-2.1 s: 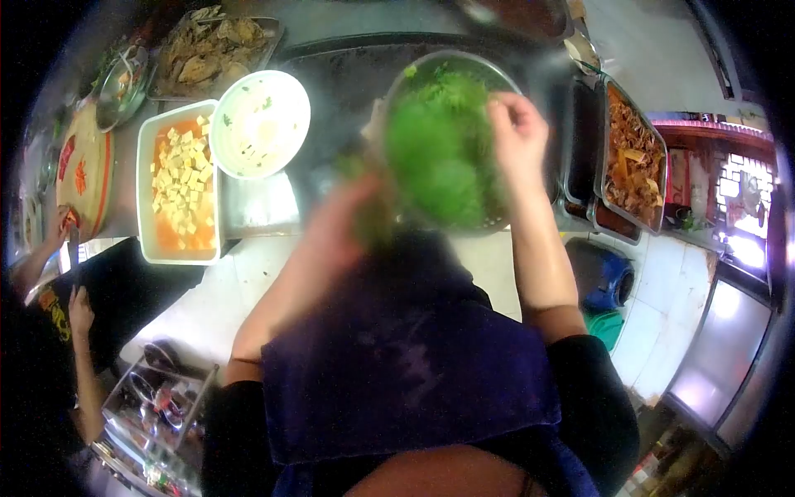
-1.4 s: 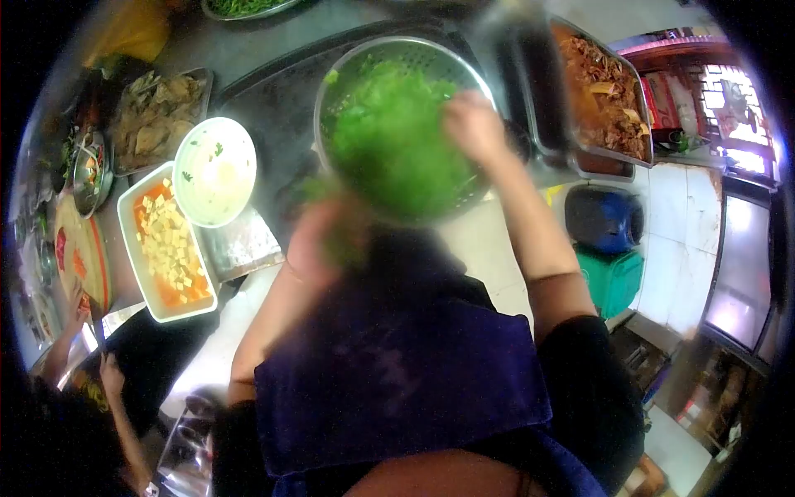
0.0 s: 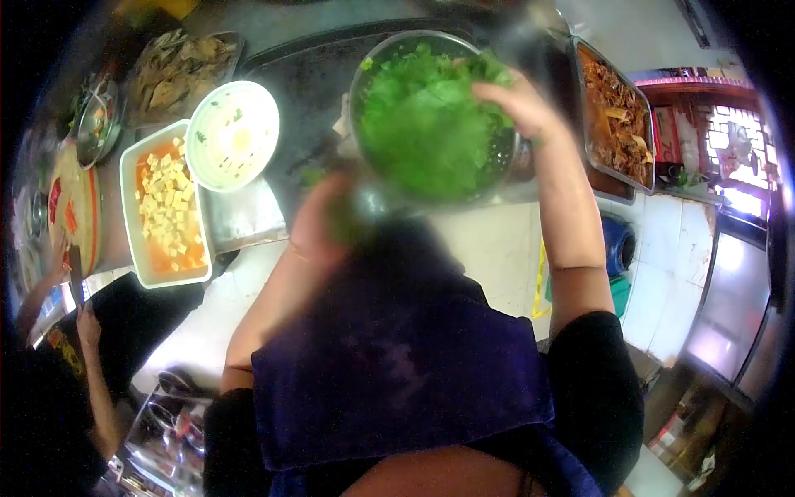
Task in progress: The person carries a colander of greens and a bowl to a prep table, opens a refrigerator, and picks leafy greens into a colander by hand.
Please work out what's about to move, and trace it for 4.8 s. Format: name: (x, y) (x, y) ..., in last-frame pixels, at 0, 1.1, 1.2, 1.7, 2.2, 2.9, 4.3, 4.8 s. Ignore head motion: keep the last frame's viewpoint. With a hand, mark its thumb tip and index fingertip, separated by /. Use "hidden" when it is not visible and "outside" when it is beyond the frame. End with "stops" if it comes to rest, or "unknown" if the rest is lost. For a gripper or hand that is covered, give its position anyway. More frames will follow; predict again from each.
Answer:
bunch of leafy greens: (340, 216) (353, 218) (356, 220) (376, 216) (357, 217) (358, 210) (408, 194) (404, 198)
left hand: (343, 173)/(349, 174) (345, 172)/(352, 182) (346, 175)/(356, 180) (372, 181)/(382, 170) (349, 176)/(361, 174) (354, 163)/(367, 166) (412, 151)/(422, 135) (415, 168)/(419, 144)
right hand: (475, 87)/(466, 71) (437, 109)/(441, 107) (436, 107)/(439, 104) (407, 185)/(408, 181) (499, 131)/(502, 124) (460, 152)/(457, 149) (435, 158)/(436, 146) (435, 150)/(436, 135)

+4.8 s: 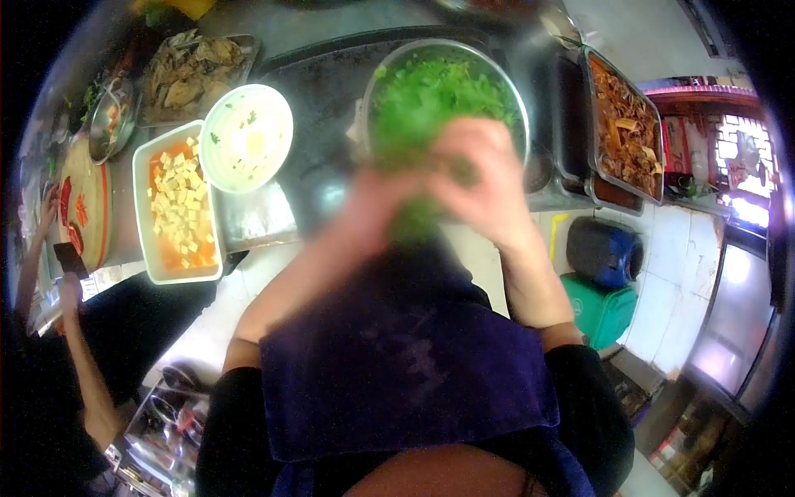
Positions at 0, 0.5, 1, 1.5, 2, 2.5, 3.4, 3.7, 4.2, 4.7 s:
bunch of leafy greens: (414, 209) (408, 218) (357, 205) (372, 213) (419, 200) (423, 195) (378, 198) (379, 197) (383, 208) (399, 211)
left hand: (425, 180)/(429, 156) (413, 182)/(419, 166) (346, 171)/(356, 171) (370, 166)/(378, 175) (420, 157)/(428, 145) (417, 163)/(418, 160) (368, 160)/(387, 160) (367, 160)/(389, 157) (374, 184)/(378, 176) (393, 178)/(404, 169)
right hand: (445, 163)/(446, 149) (488, 95)/(480, 84) (500, 144)/(501, 126) (497, 148)/(499, 144) (444, 183)/(449, 175) (478, 158)/(469, 154) (464, 134)/(466, 117) (485, 97)/(472, 94) (489, 95)/(494, 93) (494, 103)/(499, 98)

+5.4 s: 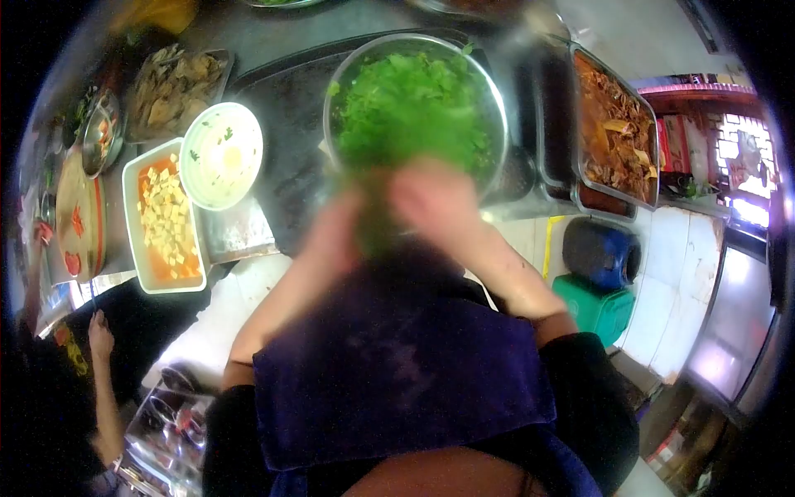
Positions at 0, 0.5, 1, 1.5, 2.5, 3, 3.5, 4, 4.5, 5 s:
bunch of leafy greens: (374, 221) (359, 228) (363, 228) (359, 235) (352, 240) (361, 240) (347, 233) (357, 233) (312, 220) (296, 227)
pile of loose green leaves: (414, 117) (414, 117) (414, 117) (414, 117) (414, 117) (414, 117) (414, 117) (389, 123) (392, 155) (390, 157)
left hand: (361, 186)/(374, 175) (345, 198)/(362, 186) (351, 195)/(372, 185) (347, 200)/(366, 191) (345, 208)/(354, 195) (358, 205)/(366, 196) (344, 204)/(353, 194) (349, 212)/(355, 207) (312, 192)/(321, 188) (295, 191)/(299, 190)
right hand: (398, 193)/(399, 186) (454, 111)/(458, 107) (483, 116)/(477, 106) (453, 134)/(444, 126) (466, 150)/(477, 140) (421, 195)/(420, 188) (472, 90)/(474, 71) (378, 182)/(378, 144) (455, 97)/(440, 94) (453, 90)/(416, 96)

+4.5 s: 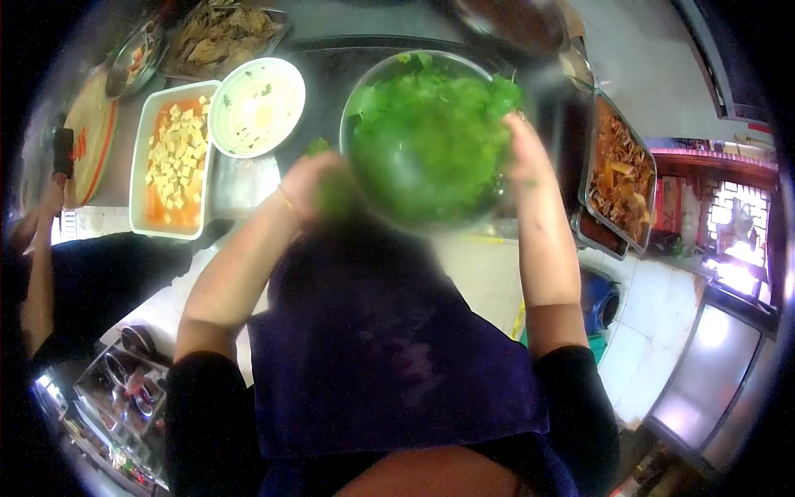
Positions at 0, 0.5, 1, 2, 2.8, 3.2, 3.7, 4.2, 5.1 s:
bunch of leafy greens: (333, 191) (320, 191) (322, 199) (349, 217) (373, 224) (367, 224) (375, 227) (353, 237) (379, 239)
left hand: (340, 164)/(348, 164) (329, 155)/(331, 156) (331, 162)/(333, 170) (361, 176)/(373, 175) (381, 189)/(390, 183) (375, 183)/(390, 182) (378, 184)/(385, 194) (356, 189)/(369, 189) (382, 204)/(392, 197)
right hand: (499, 107)/(483, 102) (497, 101)/(462, 99) (500, 123)/(484, 102) (471, 164)/(473, 160) (450, 125)/(446, 113) (440, 144)/(439, 137) (459, 194)/(460, 185) (457, 191)/(461, 188) (412, 213)/(416, 210)

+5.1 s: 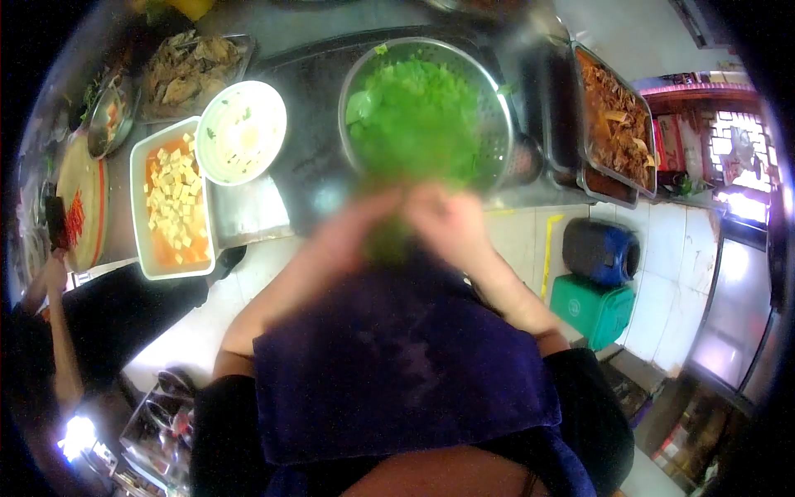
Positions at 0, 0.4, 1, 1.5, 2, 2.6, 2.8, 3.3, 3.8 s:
bunch of leafy greens: (386, 236) (336, 234) (373, 228) (381, 230) (373, 217) (353, 206) (356, 203) (349, 211) (357, 208)
pile of loose green leaves: (414, 122) (414, 122) (414, 122) (414, 122) (414, 122) (441, 119) (443, 117) (428, 121) (421, 125)
left hand: (383, 201)/(391, 193) (322, 189)/(336, 191) (375, 182)/(388, 170) (382, 182)/(391, 183) (367, 172)/(380, 176) (349, 167)/(361, 157) (353, 163)/(358, 148) (337, 168)/(340, 155) (347, 168)/(354, 153)
right hand: (413, 205)/(417, 201) (393, 151)/(396, 149) (411, 166)/(412, 159) (416, 159)/(418, 154) (422, 148)/(421, 138) (480, 116)/(484, 108) (505, 93)/(505, 89) (493, 53)/(496, 49) (386, 179)/(373, 135)

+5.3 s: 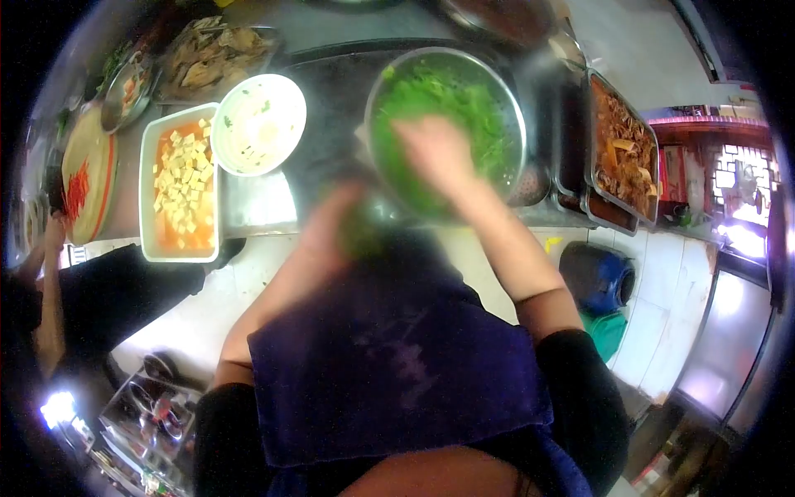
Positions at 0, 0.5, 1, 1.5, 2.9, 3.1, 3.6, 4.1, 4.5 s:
bunch of leafy greens: (358, 230) (355, 232) (357, 226) (396, 210) (428, 194) (425, 193) (424, 186) (393, 173) (391, 182)
left hand: (354, 185)/(365, 183) (353, 189)/(363, 189) (357, 182)/(367, 176) (395, 168)/(404, 163) (423, 151)/(433, 147) (426, 150)/(435, 146) (413, 144)/(427, 146) (386, 132)/(412, 136) (391, 144)/(418, 152)
right hand: (420, 145)/(412, 131) (464, 116)/(464, 110) (456, 98)/(457, 100) (436, 182)/(431, 168) (469, 151)/(465, 136) (456, 175)/(444, 152) (484, 127)/(479, 117) (452, 150)/(449, 134) (432, 172)/(438, 167)

